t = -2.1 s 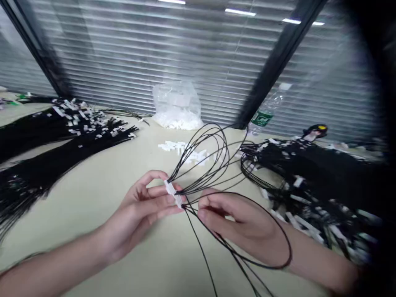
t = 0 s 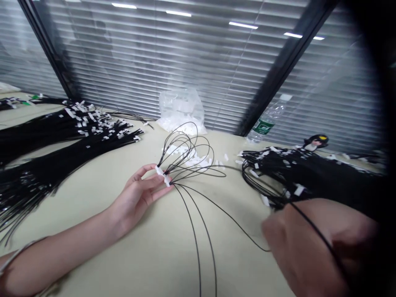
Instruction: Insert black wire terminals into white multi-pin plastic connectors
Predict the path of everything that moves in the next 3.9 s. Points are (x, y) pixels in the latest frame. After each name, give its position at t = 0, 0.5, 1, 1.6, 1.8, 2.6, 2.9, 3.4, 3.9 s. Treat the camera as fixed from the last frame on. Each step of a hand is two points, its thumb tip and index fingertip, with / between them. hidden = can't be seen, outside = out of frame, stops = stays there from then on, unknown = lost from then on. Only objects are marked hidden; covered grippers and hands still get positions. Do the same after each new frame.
black wire harness with white connectors: (165, 176) (180, 197) (183, 203) (184, 203) (184, 205) (184, 206) (184, 206) (186, 211) (187, 214)
left hand: (164, 180)/(160, 167) (179, 200)/(176, 181) (183, 204)/(180, 188) (183, 205)/(181, 189) (184, 207)/(182, 189) (183, 207)/(183, 188) (183, 208)/(183, 189) (187, 214)/(184, 196) (189, 216)/(183, 201)

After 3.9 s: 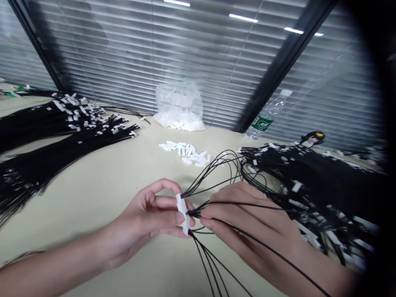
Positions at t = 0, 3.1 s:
right hand: (210, 223)/(202, 222) (234, 252)/(204, 229)

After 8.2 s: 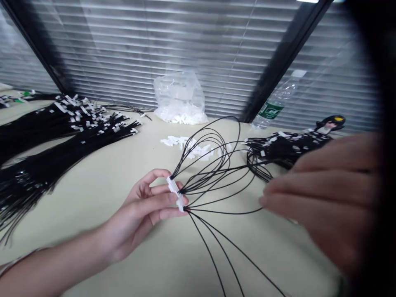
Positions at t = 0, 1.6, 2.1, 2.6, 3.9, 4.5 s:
black wire harness with white connectors: (178, 194) (164, 177) (165, 178) (177, 199) (183, 209) (184, 210)
left hand: (176, 198)/(172, 177) (164, 177)/(159, 167) (164, 177)/(158, 168) (180, 201)/(172, 184) (184, 215)/(175, 198) (188, 214)/(180, 196)

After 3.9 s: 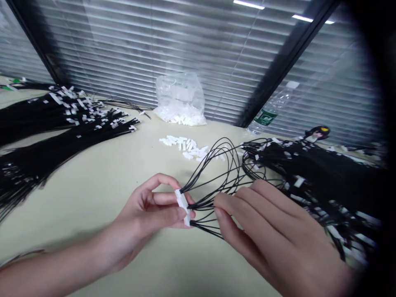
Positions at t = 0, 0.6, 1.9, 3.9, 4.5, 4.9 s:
black wire harness with white connectors: (185, 207) (186, 208) (170, 180) (175, 194) (182, 208) (184, 208)
left hand: (186, 212)/(178, 196) (189, 212)/(182, 194) (169, 184)/(166, 169) (178, 200)/(168, 181) (187, 211)/(176, 198) (186, 212)/(175, 201)
right hand: (220, 215)/(219, 222) (220, 217)/(206, 215) (228, 230)/(220, 227) (270, 233)/(240, 206) (222, 231)/(199, 220) (226, 228)/(205, 214)

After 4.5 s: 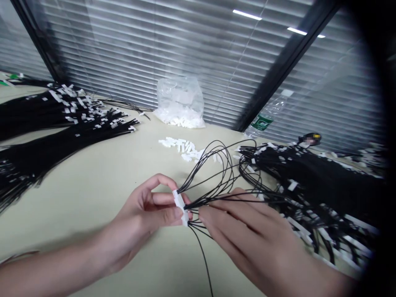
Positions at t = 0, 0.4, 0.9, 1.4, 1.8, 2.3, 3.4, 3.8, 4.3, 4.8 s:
left hand: (187, 211)/(176, 198) (186, 212)/(175, 201) (186, 216)/(173, 205) (188, 217)/(171, 207) (188, 215)/(170, 206) (188, 214)/(173, 206) (188, 213)/(178, 202) (188, 213)/(177, 202) (187, 210)/(178, 196) (185, 211)/(178, 197)
right hand: (220, 230)/(198, 220) (225, 228)/(205, 214) (211, 220)/(207, 232) (209, 221)/(207, 236) (213, 218)/(205, 222) (211, 220)/(198, 213) (210, 215)/(209, 224) (212, 213)/(206, 215) (215, 217)/(204, 214) (221, 219)/(206, 216)

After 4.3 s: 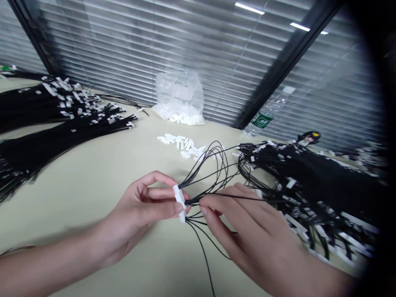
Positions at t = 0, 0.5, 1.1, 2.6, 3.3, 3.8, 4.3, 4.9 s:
black wire harness with white connectors: (182, 203) (182, 203) (182, 204) (145, 155) (173, 183) (180, 199) (183, 205) (183, 207)
left hand: (185, 207)/(176, 193) (183, 207)/(177, 194) (182, 209)/(177, 197) (146, 154)/(140, 149) (172, 184)/(165, 173) (181, 202)/(171, 190) (184, 208)/(174, 196) (187, 206)/(177, 197)
right hand: (213, 214)/(202, 211) (220, 216)/(204, 213) (213, 215)/(206, 220) unknown

